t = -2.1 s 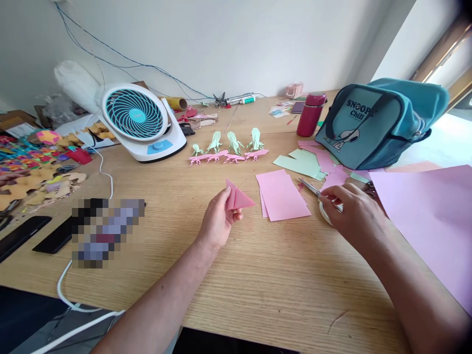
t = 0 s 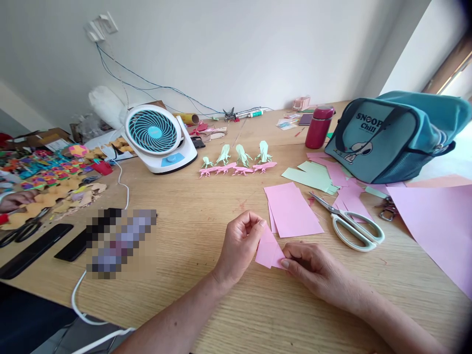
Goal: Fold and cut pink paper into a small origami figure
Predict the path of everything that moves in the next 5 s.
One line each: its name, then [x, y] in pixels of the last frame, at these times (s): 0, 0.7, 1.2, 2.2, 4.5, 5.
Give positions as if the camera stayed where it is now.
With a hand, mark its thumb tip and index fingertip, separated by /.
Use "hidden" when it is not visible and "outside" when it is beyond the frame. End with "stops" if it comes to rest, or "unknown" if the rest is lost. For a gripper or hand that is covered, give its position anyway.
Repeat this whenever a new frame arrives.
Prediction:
folded pink paper triangle: [269, 249] [273, 247] [270, 253] [275, 257] [262, 238] [263, 238]
white-handled scissors: [344, 220] [344, 220] [341, 215] [294, 236] hidden hidden
left hand: [266, 221]/[261, 234] [268, 220]/[263, 233] [264, 222]/[259, 235] [270, 225]/[265, 238] [256, 219]/[248, 240] [256, 218]/[248, 239]
right hand: [280, 261]/[294, 277] [319, 222]/[313, 221] [341, 217]/[355, 223] [276, 259]/[281, 248] unknown

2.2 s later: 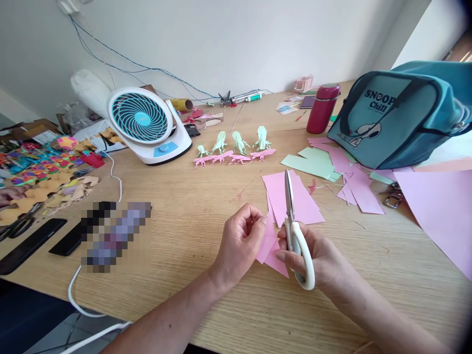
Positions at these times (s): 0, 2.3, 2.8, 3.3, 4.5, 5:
folded pink paper triangle: [272, 250] [259, 230] [259, 230] [260, 232] [257, 225] [263, 214]
white-handled scissors: [293, 231] hidden hidden hidden [298, 225] [350, 202]
left hand: [267, 216]/[262, 229] [252, 210]/[244, 232] [251, 210]/[243, 232] [253, 210]/[244, 233] [249, 206]/[243, 228] [253, 202]/[250, 217]

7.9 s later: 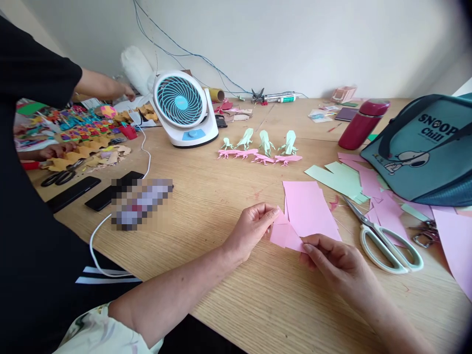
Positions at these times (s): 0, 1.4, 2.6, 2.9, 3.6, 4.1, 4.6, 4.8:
folded pink paper triangle: [284, 233] [300, 239] [296, 242] [292, 236] [294, 245] [289, 252] [285, 253] [284, 257]
left hand: [283, 210]/[279, 224] [298, 229]/[298, 226] [289, 232]/[288, 229] [293, 233]/[283, 229] [297, 239]/[290, 239] [290, 242]/[290, 249] [288, 234]/[281, 243] [287, 235]/[281, 244]
right hand: [304, 246]/[302, 262] [306, 243]/[307, 227] [302, 244]/[304, 236] [300, 249]/[301, 236] [301, 253]/[297, 244] [301, 256]/[300, 252] [308, 261]/[308, 267] [302, 265]/[300, 268]

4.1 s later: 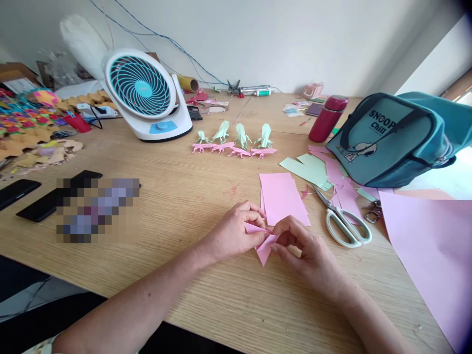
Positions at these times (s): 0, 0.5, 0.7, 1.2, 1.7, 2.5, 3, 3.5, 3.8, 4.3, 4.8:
folded pink paper triangle: [263, 242] [260, 244] [259, 248] [267, 248] [267, 249] [269, 248] [267, 251] [268, 256] [268, 257] [270, 257] [273, 254]
left hand: [265, 233]/[264, 239] [262, 225]/[256, 235] [262, 226]/[256, 235] [254, 223]/[253, 238] [253, 225]/[264, 226] [275, 252]/[273, 249] [274, 252]/[270, 247] [274, 253]/[265, 251] [275, 253]/[265, 254] [270, 248]/[269, 248] [265, 248]/[261, 248]
right hand: [274, 244]/[273, 241] [280, 248]/[281, 254] [276, 252]/[274, 256] [284, 245]/[277, 250] [281, 246]/[280, 250] [286, 248]/[281, 247] [280, 247]/[277, 253] [276, 251]/[276, 256] [272, 253]/[273, 257] [278, 247]/[291, 260] [284, 249]/[283, 257]

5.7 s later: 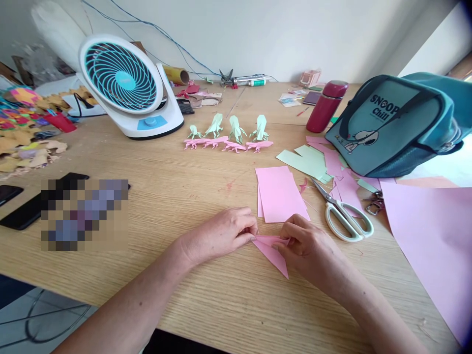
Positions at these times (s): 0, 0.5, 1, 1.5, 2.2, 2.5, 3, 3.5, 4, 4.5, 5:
folded pink paper triangle: [273, 250] [278, 233] [279, 226] [281, 232] stops
left hand: [254, 234]/[254, 241] [257, 221]/[257, 227] [261, 222]/[263, 224] [265, 225]/[259, 227] [267, 223]/[261, 220] [269, 222]/[263, 218] [272, 226]/[268, 223] [268, 222]/[265, 221] [263, 221]/[261, 225] [273, 226]/[267, 224] [273, 228]/[268, 226]
right hand: [279, 241]/[286, 251] [287, 228]/[286, 229] [287, 227]/[288, 227] [286, 230]/[294, 237] [292, 228]/[301, 235] [292, 229]/[301, 237] [293, 232]/[301, 239] stops

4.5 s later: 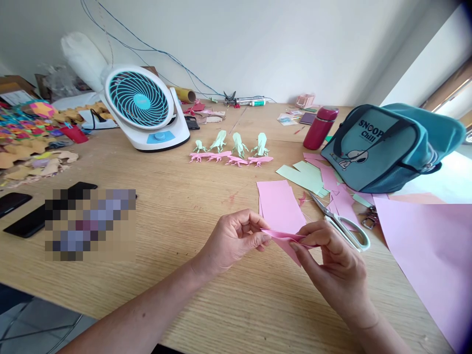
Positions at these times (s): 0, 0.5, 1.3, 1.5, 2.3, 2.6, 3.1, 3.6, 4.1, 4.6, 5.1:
folded pink paper triangle: [285, 241] [286, 242] [293, 240] [292, 240] [290, 243] [290, 243] [297, 242] [299, 241] [299, 237] [293, 241] [294, 243]
left hand: [276, 237]/[270, 235] [276, 239]/[271, 237] [272, 237]/[269, 238] [272, 238]/[270, 238] [274, 239]/[273, 241] [275, 242]/[275, 243] [274, 236]/[271, 237] [276, 237]/[274, 238] [274, 237]/[273, 240] [275, 241]/[272, 243] [274, 240]/[272, 244]
right hand: [296, 245]/[302, 251] [295, 245]/[302, 251] [296, 241]/[307, 242] [294, 241]/[304, 240] [286, 245]/[293, 233] [285, 244]/[291, 232] [289, 242]/[297, 232] [292, 241]/[300, 229] [290, 238]/[300, 219] [286, 242]/[294, 223] [286, 243]/[293, 225]

